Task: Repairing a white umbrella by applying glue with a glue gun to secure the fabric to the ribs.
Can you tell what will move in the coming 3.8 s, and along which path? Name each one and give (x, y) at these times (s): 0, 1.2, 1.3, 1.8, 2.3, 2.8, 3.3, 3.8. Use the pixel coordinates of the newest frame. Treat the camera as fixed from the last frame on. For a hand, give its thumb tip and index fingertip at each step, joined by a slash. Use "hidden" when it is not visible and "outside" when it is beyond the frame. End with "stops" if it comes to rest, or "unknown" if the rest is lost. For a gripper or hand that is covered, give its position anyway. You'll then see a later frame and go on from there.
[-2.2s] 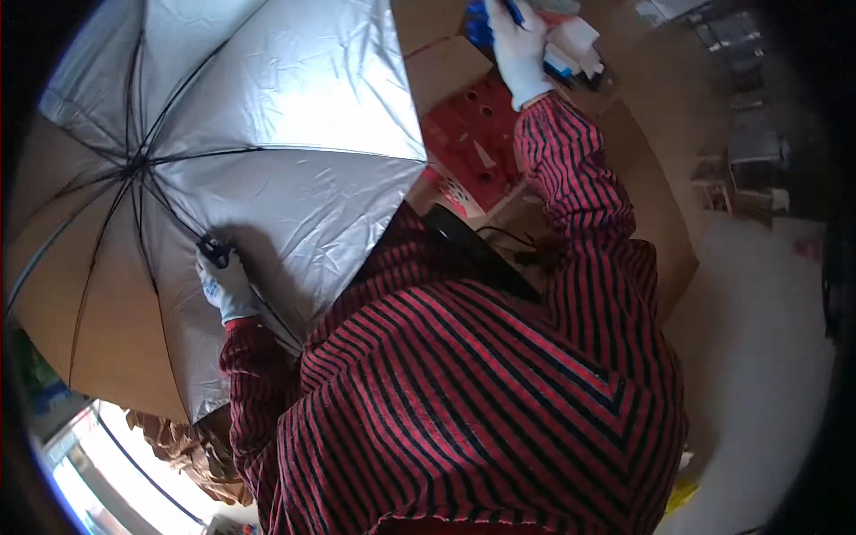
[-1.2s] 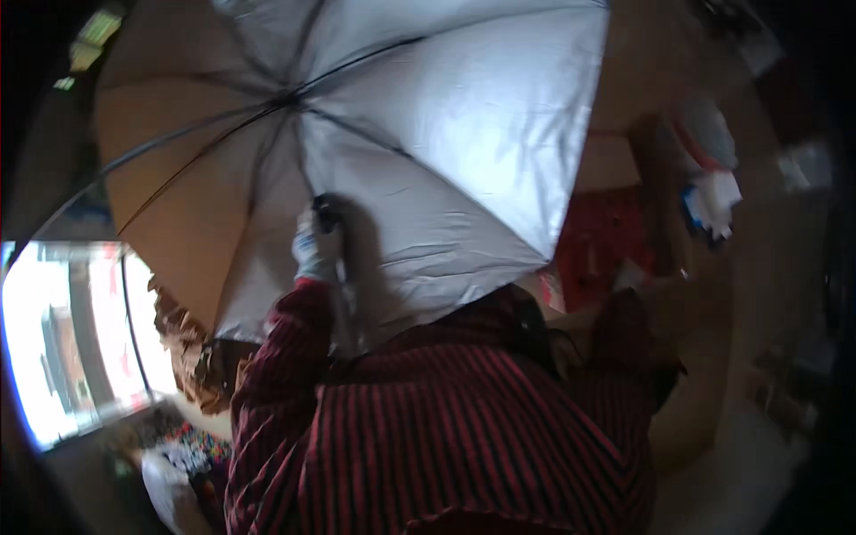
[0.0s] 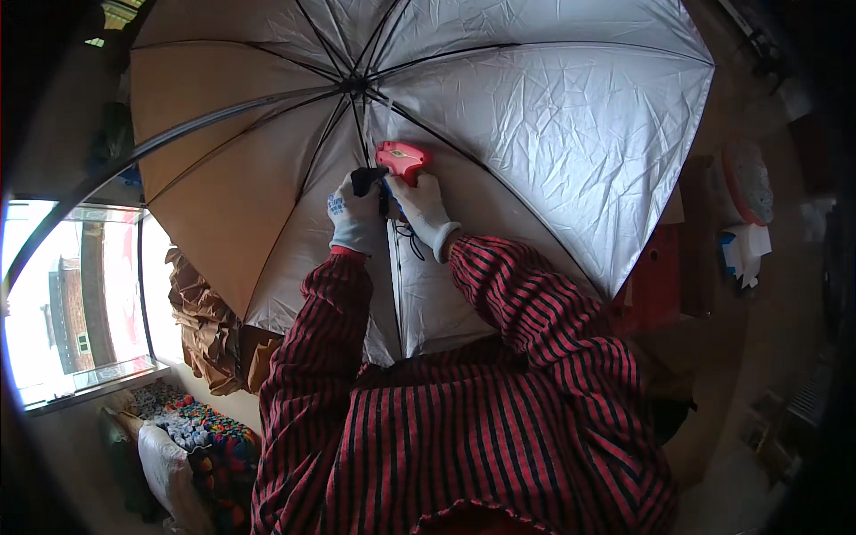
open silver-white umbrella: (356, 84) (352, 87) (349, 87) (352, 90) (356, 87) (352, 55) (364, 74) (364, 74)
red glue gun: (403, 160) (410, 157) (408, 155) (405, 149) (407, 146) (418, 143) (410, 144) (412, 147)
left hand: (377, 181)/(375, 170) (366, 181)/(366, 179) (365, 179)/(367, 177) (366, 181)/(367, 176) (375, 180)/(372, 175) (295, 140)/(289, 131) (376, 170)/(369, 156) (378, 165)/(378, 157)
right hand: (391, 176)/(397, 179) (411, 167)/(392, 179) (408, 165)/(390, 179) (389, 195)/(380, 196) (395, 184)/(393, 185) (406, 165)/(391, 173) (393, 163)/(400, 170) (399, 167)/(402, 179)

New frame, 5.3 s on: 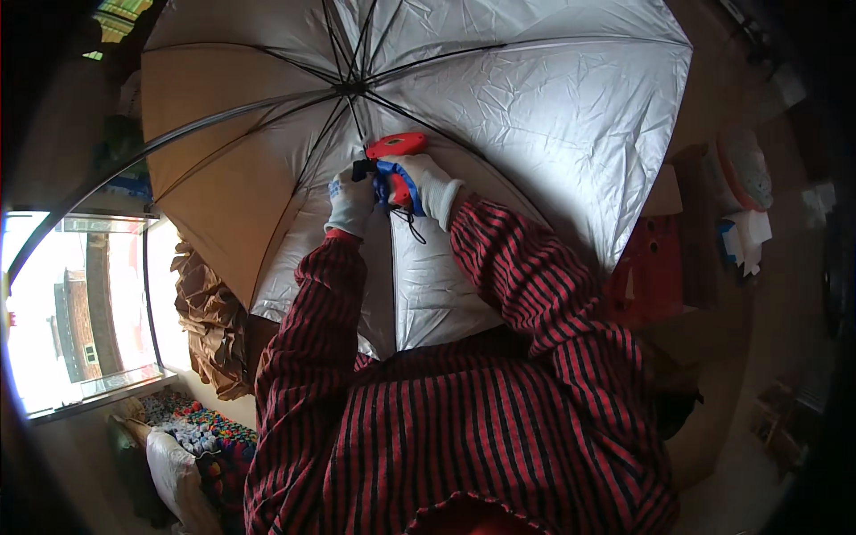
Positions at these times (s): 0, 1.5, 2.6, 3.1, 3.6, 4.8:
open silver-white umbrella: (352, 88) (354, 73) (363, 74) (356, 80) (357, 78) (342, 44)
left hand: (370, 170)/(368, 170) (369, 180)/(358, 171) (366, 161)/(365, 159) (364, 165)/(364, 167) (364, 165)/(366, 165) (322, 135)/(315, 128)
right hand: (377, 178)/(379, 176) (399, 165)/(408, 173) (394, 152)/(382, 157) (398, 153)/(381, 162) (398, 157)/(383, 164) (382, 169)/(373, 178)

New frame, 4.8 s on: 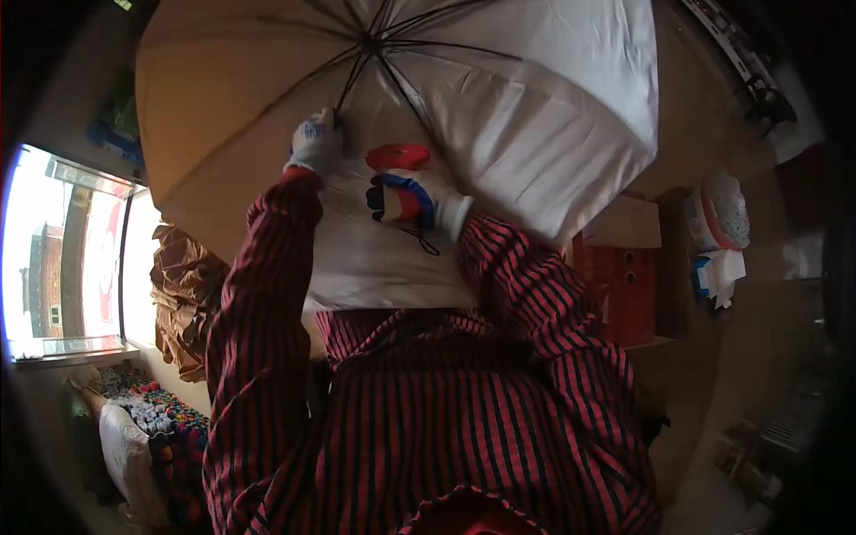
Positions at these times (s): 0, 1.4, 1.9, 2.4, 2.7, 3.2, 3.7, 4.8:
open silver-white umbrella: (372, 45) (397, 81) (391, 86) (391, 87) (389, 89) (373, 95) (387, 90) (371, 54)
red glue gun: (399, 159) (418, 156) (419, 162) (417, 165) (426, 159) (414, 161) (418, 163) (403, 166)
left hand: (335, 128)/(329, 120) (386, 175)/(388, 167) (388, 168)/(385, 163) (385, 175)/(385, 167) (381, 173)/(382, 167) (375, 175)/(376, 174) (377, 174)/(379, 170) (339, 131)/(332, 119)
right hand: (391, 169)/(380, 176) (404, 168)/(407, 176) (404, 173)/(404, 183) (402, 178)/(404, 189) (411, 176)/(399, 172) (407, 171)/(388, 177) (400, 186)/(387, 177) (401, 179)/(383, 184)

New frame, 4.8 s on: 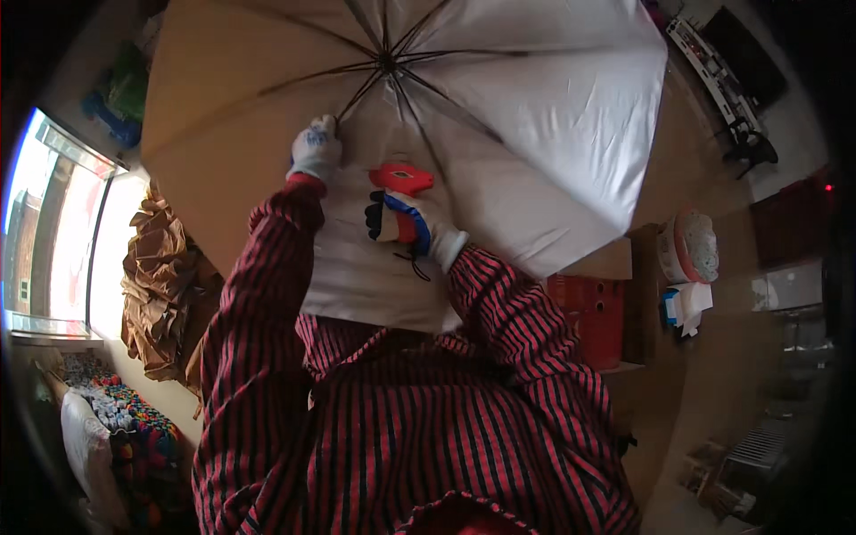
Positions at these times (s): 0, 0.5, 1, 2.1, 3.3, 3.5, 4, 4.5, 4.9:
open silver-white umbrella: (387, 63) (399, 80) (407, 87) (401, 87) (399, 89) (398, 89) (397, 88) stops
red glue gun: (403, 179) (469, 186) (491, 169) (420, 156) (415, 167) (416, 168) (427, 164) (428, 156) (424, 156)
left hand: (342, 134)/(336, 122) (413, 207)/(387, 174) (394, 202)/(383, 177) (385, 168)/(378, 166) (383, 165)/(375, 167) (384, 166)/(377, 167) (382, 167)/(378, 167) (379, 166)/(376, 169) (372, 168)/(369, 170)
right hand: (399, 191)/(380, 194) (451, 194)/(449, 184) (468, 166)/(457, 162) (403, 161)/(403, 167) (400, 177)/(402, 189) (400, 179)/(401, 192) (414, 168)/(402, 167) (416, 177)/(411, 184) (414, 168)/(406, 177)

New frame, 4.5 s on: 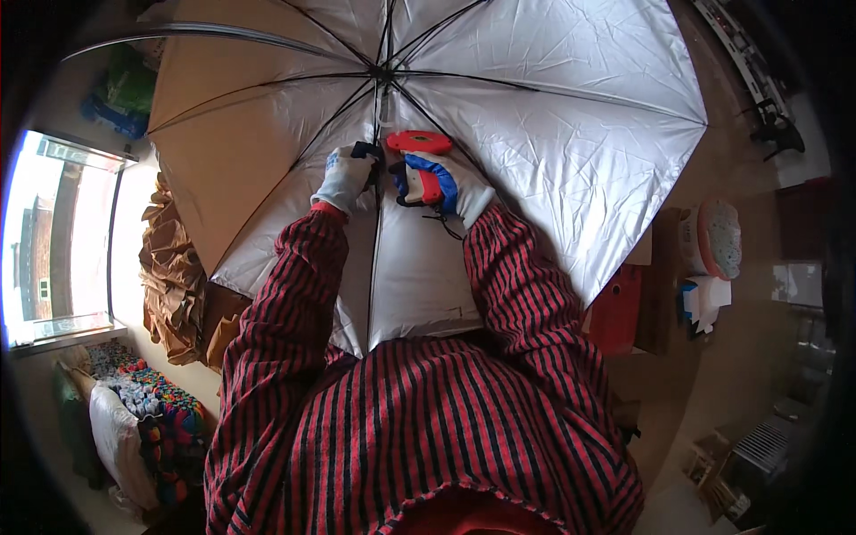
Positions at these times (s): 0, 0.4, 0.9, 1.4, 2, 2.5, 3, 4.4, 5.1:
open silver-white umbrella: (383, 75) (378, 74) (380, 81) (370, 34) (388, 65) (387, 69) (384, 67) (389, 67) (393, 67)
red glue gun: (419, 143) (415, 144) (407, 148) (386, 155) (511, 135) (436, 158) (408, 144) (428, 140) (429, 139)
left hand: (371, 155)/(370, 157) (366, 156)/(364, 158) (377, 168)/(373, 162) (312, 106)/(307, 91) (386, 188)/(369, 170) (386, 186)/(373, 175) (381, 149)/(373, 146) (378, 150)/(378, 152) (382, 154)/(380, 158)
right hand: (408, 168)/(403, 174) (404, 157)/(397, 167) (391, 165)/(386, 169) (379, 174)/(360, 172) (477, 133)/(474, 130) (425, 165)/(429, 158) (393, 152)/(394, 158) (413, 172)/(403, 156) (410, 154)/(397, 157)

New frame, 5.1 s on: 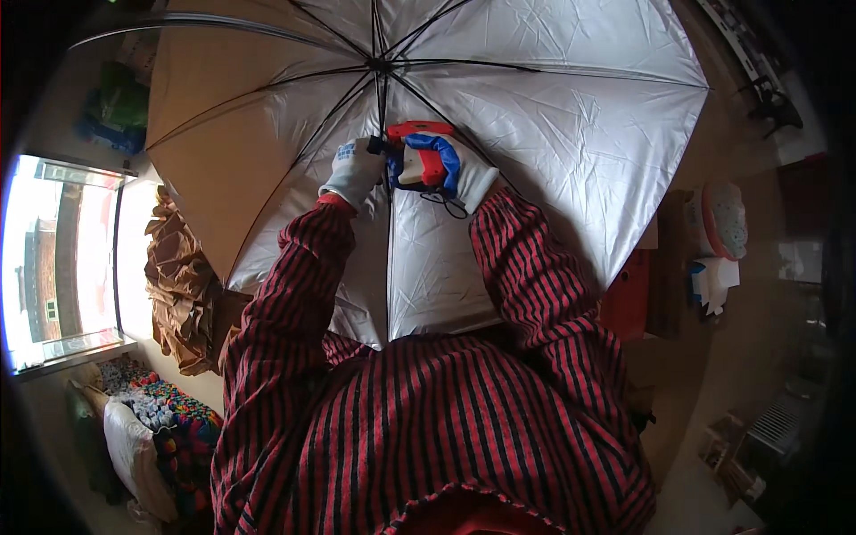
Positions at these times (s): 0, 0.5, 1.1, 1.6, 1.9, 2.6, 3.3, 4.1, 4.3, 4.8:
red glue gun: (421, 132) (410, 135) (436, 151) (414, 160) (460, 153) (458, 150) (411, 147) (417, 148) stops
left hand: (377, 152)/(375, 156) (379, 155)/(377, 155) (375, 146)/(369, 144) (324, 125)/(305, 110) (388, 188)/(370, 174) (387, 190)/(371, 181) (381, 160)/(375, 154) (372, 159)/(367, 158) stops
right hand: (404, 149)/(392, 153) (405, 146)/(392, 152) (429, 165)/(418, 167) (402, 179)/(399, 176) (437, 160)/(436, 158) (445, 164)/(451, 154) (395, 156)/(393, 161) (406, 157)/(388, 154) stops

